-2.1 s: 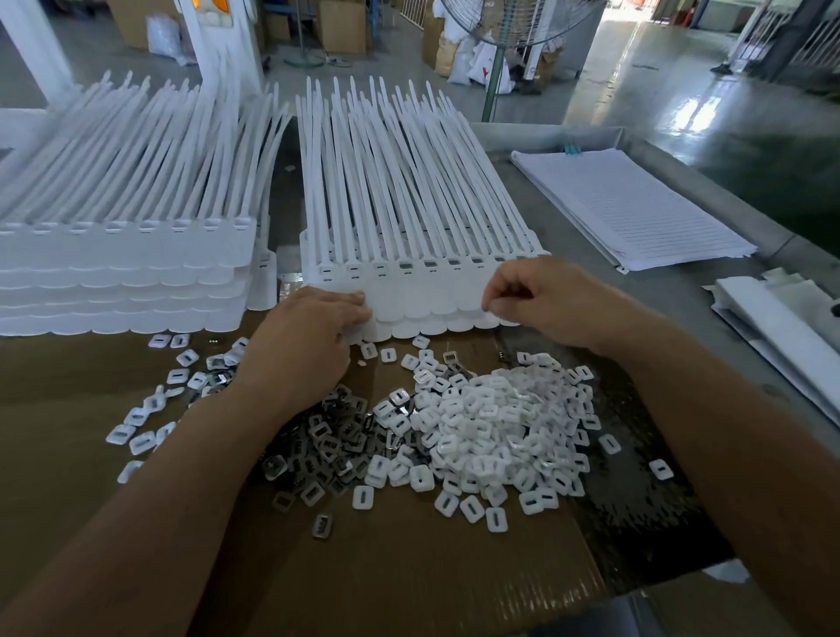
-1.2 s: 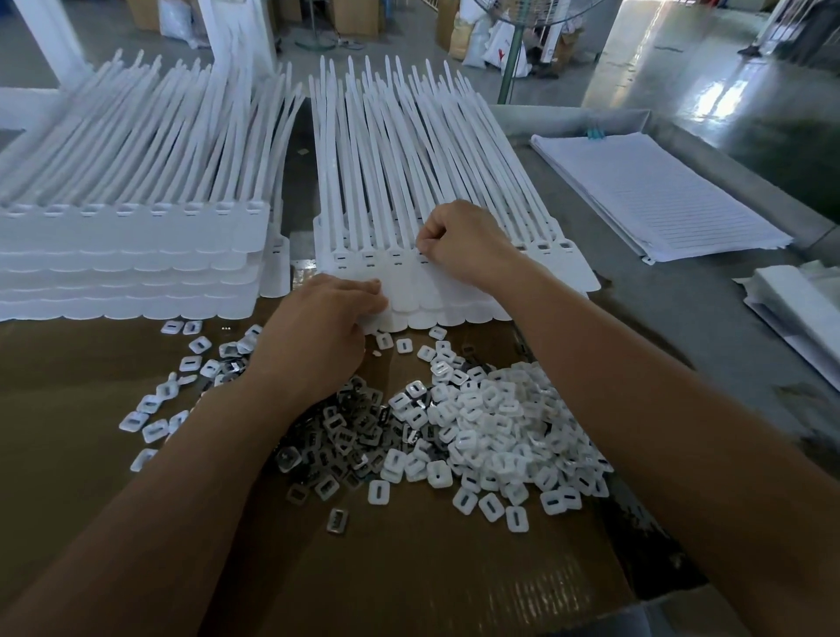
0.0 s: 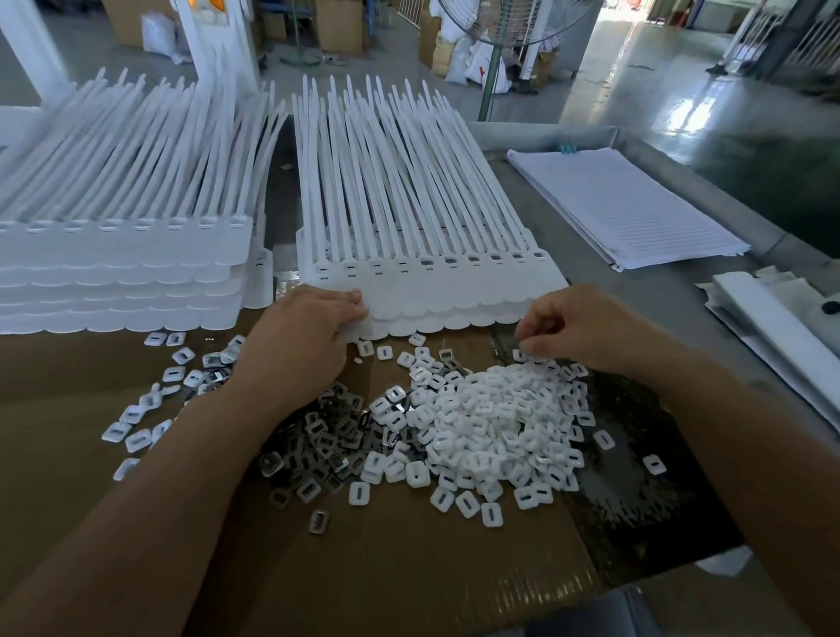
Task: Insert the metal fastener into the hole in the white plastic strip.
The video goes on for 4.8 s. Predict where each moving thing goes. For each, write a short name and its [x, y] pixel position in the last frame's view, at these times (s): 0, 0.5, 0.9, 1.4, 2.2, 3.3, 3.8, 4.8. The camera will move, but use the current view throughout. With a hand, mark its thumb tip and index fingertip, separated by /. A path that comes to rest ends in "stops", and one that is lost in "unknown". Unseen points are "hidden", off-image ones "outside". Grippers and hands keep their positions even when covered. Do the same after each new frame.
small white slotted fastener: [521, 355] [500, 314] [431, 256] stops
small white slotted fastener: hidden hidden hidden hidden hidden [532, 331] [525, 305] [453, 255]
right hand: [511, 351]/[515, 349] [494, 320]/[495, 313] [436, 249]/[428, 250] [430, 254]/[424, 256] [470, 272]/[470, 273] [532, 323]/[533, 328] [525, 294]/[518, 291] [464, 249]/[448, 251]

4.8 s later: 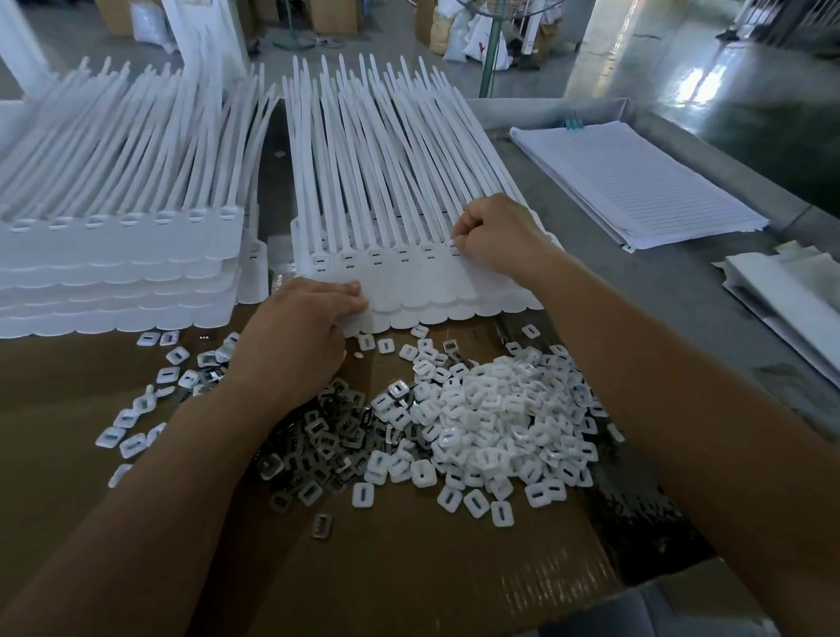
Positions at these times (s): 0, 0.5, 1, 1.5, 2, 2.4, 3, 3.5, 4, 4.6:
small white slotted fastener: [530, 331] [530, 331] [530, 331] [528, 331] [483, 235] [474, 241] stops
small white slotted fastener: hidden hidden hidden hidden hidden hidden hidden hidden [553, 350] [538, 283]
right hand: [465, 234]/[448, 237] [455, 243]/[458, 224] [499, 287]/[501, 291] [513, 331]/[527, 332] [481, 232]/[474, 232] [472, 236]/[466, 237] [477, 240]/[472, 229] [522, 291]/[522, 287] [543, 350]/[545, 345] [534, 279]/[533, 277]

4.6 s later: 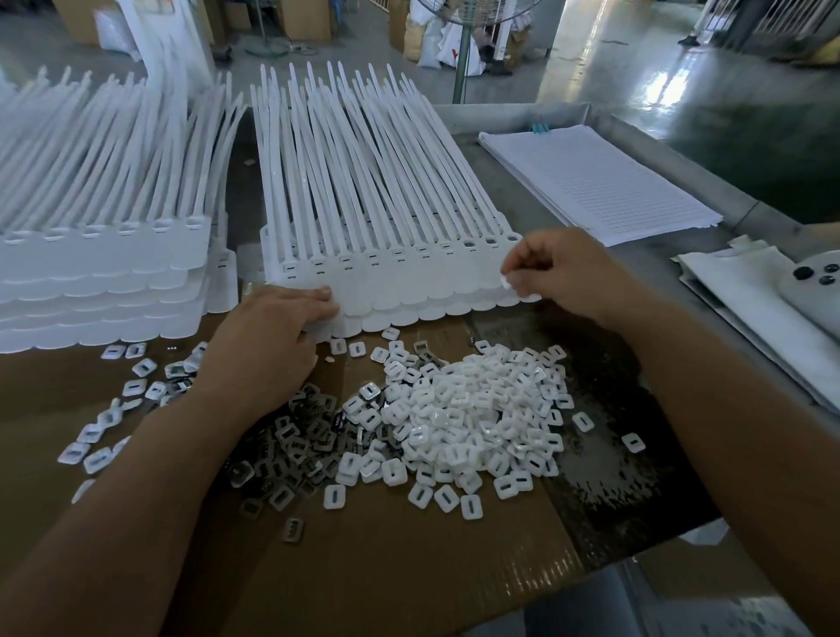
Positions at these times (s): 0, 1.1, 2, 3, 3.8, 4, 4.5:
small white slotted fastener: [505, 281] [467, 242] stops
small white slotted fastener: [483, 345] [483, 345] [480, 343] [500, 232] [492, 238] stops
right hand: [503, 278]/[500, 275] [461, 242]/[462, 222] [470, 335]/[471, 335] [500, 225]/[489, 223] [486, 238]/[483, 224] [487, 236]/[485, 225] [516, 345]/[513, 336]

